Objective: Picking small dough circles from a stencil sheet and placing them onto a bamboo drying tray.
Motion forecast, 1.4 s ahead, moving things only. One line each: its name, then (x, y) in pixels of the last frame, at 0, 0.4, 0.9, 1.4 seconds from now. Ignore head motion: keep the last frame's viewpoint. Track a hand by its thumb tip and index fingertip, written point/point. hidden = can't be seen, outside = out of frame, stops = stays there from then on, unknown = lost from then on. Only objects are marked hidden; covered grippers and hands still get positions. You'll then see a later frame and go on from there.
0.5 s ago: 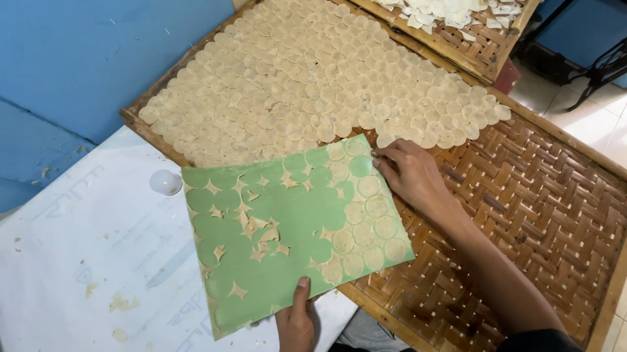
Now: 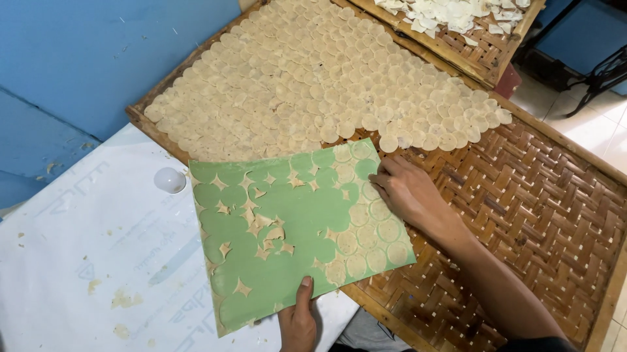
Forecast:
small dough circle: (370, 191) (372, 194) (376, 191) (378, 160)
left hand: (309, 282)/(305, 270) (308, 283)/(299, 266) (312, 288)/(307, 273) (300, 289)/(285, 268)
right hand: (375, 186)/(371, 177) (375, 182)/(380, 183) (381, 186)/(376, 177) (385, 155)/(380, 153)

